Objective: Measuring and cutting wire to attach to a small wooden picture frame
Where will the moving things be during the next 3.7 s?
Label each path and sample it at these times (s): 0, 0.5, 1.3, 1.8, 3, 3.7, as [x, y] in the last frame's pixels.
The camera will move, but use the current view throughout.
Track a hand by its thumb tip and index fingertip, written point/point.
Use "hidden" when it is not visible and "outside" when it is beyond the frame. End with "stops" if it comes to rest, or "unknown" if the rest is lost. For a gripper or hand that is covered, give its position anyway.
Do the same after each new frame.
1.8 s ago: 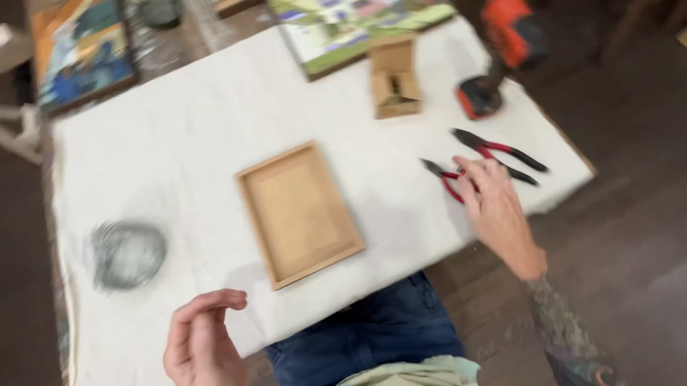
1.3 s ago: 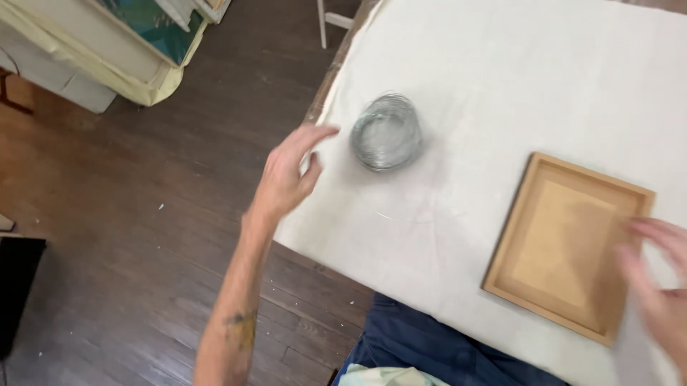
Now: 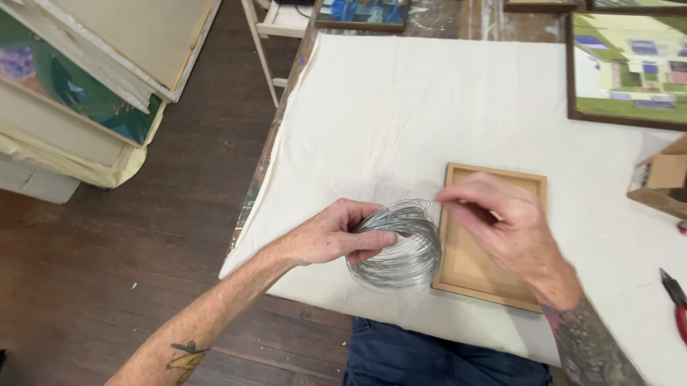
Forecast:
coil of silver wire: [394, 247] [423, 242] [407, 176] [403, 155] [349, 180] [357, 178]
left hand: [393, 238]/[392, 247] [418, 229]/[427, 234] [367, 157]/[392, 156] [347, 155]/[367, 153] [306, 189]/[329, 181] [397, 278]/[402, 278]
right hand: [449, 209]/[439, 197] [464, 208]/[448, 186] [553, 172]/[538, 161] [451, 217]/[447, 211] [547, 279]/[537, 269] [553, 288]/[549, 281]

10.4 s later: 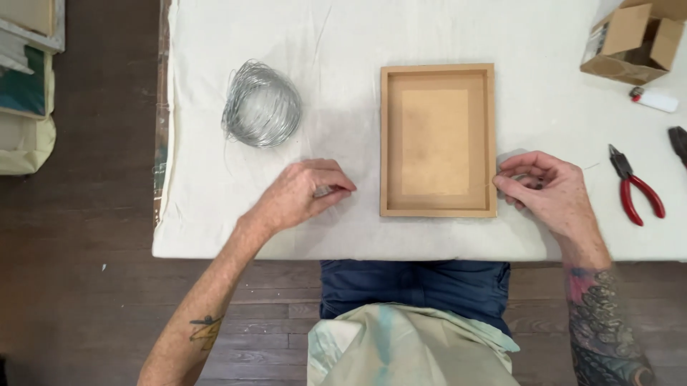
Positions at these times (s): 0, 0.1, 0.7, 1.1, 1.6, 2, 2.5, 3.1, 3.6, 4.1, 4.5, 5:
small red-handled pliers: [629, 178] [629, 178] [629, 178] [629, 178] [629, 178] [665, 176] [464, 187] [375, 161] [366, 154] [365, 156] [616, 179] [633, 162]
left hand: [350, 195]/[351, 193] [347, 193]/[348, 192] [349, 197]/[347, 194] [351, 198]/[350, 193] [348, 200]/[351, 204] [346, 176]/[350, 180] [348, 166]/[347, 159] [324, 150]/[324, 148] [330, 156]/[332, 156] [326, 160]/[327, 162] [326, 160]/[329, 160] [342, 172]/[342, 164]
right hand: [495, 180]/[500, 170] [494, 179]/[500, 168] [490, 182]/[512, 152] [494, 183]/[512, 152] [562, 176]/[577, 156] [666, 188]/[669, 183] [446, 208]/[423, 184] [373, 185]/[370, 169] [354, 168]/[372, 171] [357, 171]/[365, 162] [598, 187]/[615, 183] [487, 160]/[486, 136]

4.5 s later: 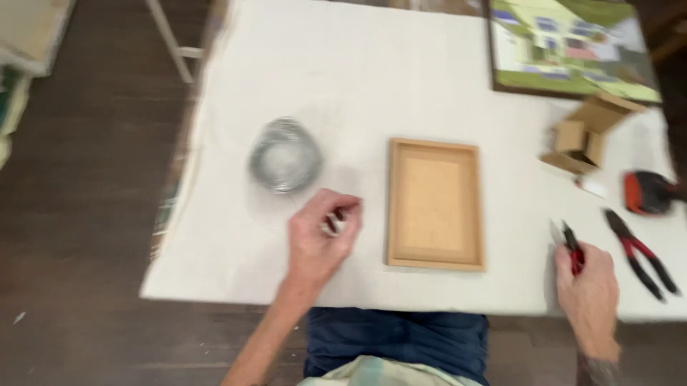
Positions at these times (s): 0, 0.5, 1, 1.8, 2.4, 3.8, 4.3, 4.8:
coil of silver wire: [286, 157] [286, 157] [286, 157] [286, 157] [255, 113] [265, 120] stops
small red-handled pliers: [573, 247] [583, 234] stops
cut length of thin wire: hidden hidden [366, 228] [408, 230] [450, 252] [441, 257] [436, 253] [434, 252]
left hand: [356, 210]/[360, 209] [364, 222]/[367, 214] [358, 210]/[358, 204] [350, 206]/[354, 198] [272, 148]/[288, 127] [394, 244]/[397, 239] [377, 235]/[380, 217] [377, 234]/[369, 197]
right hand: [561, 252]/[572, 250] [481, 222]/[479, 203] [365, 240]/[360, 239] [412, 237]/[418, 229] [453, 261]/[451, 255] [495, 255]/[485, 250] [486, 251]/[484, 241] [485, 255]/[483, 246]

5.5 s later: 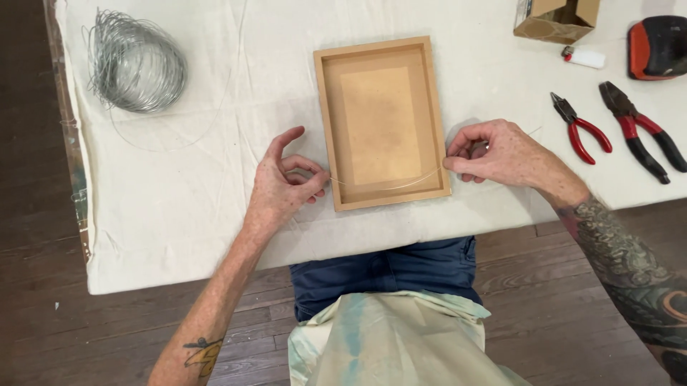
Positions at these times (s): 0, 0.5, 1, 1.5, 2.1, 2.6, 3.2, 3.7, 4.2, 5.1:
small red-handled pliers: [574, 121] [574, 121] [574, 121] [574, 121] [575, 122] [576, 139] [596, 139] [477, 185] [467, 185] [460, 193]
cut length of thin wire: [392, 188] [397, 186] [398, 185] [490, 128] [457, 78] [465, 102] [449, 133] [483, 111] [520, 117] [564, 119]
left hand: [325, 175]/[304, 131] [328, 180]/[303, 134] [329, 183]/[304, 136] [441, 196]/[430, 169] [449, 157]/[453, 139] [457, 162]/[453, 116] [453, 169]/[454, 125] [470, 179]/[471, 125] [465, 201]/[476, 152] [466, 195]/[486, 149]
right hand: [445, 165]/[450, 166] [448, 172]/[449, 165] [445, 170]/[460, 172] [495, 108]/[506, 99] [581, 136]/[615, 113] [587, 122]/[602, 101] [609, 151]/[606, 136] [480, 199]/[468, 188] [462, 196]/[452, 182] [454, 201]/[444, 199]

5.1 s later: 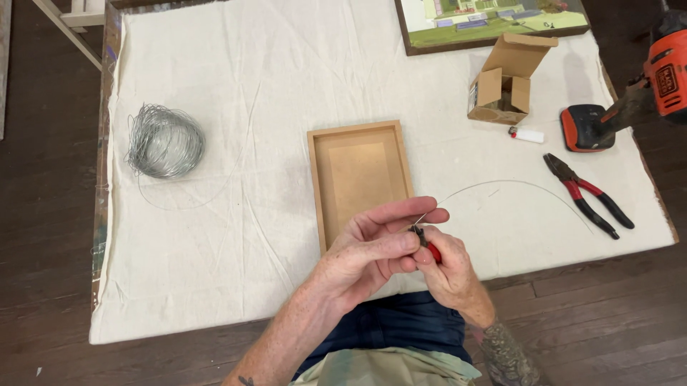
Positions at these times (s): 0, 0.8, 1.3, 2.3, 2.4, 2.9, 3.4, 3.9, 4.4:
small red-handled pliers: [427, 244] [406, 211] [407, 232] [398, 218] [393, 214] [354, 206] [371, 208] [380, 209] [389, 224]
cut length of thin wire: [488, 182] [452, 160] [442, 196] [430, 185] [424, 182] [438, 177] [451, 169] [448, 203] [455, 214]
left hand: [413, 241]/[431, 205] [413, 224]/[424, 225] [414, 245]/[409, 257] [409, 226]/[414, 242] [400, 221]/[404, 236] [362, 210]/[364, 223] [376, 214]/[378, 232] [388, 217]/[390, 228] [396, 230]/[392, 248]
right hand: [416, 249]/[410, 248] [442, 222]/[447, 177] [435, 206]/[423, 199] [427, 195]/[419, 192] [430, 193]/[422, 191] [495, 186]/[488, 183] [546, 211]/[542, 156] [413, 209]/[413, 184] [443, 207]/[430, 199]

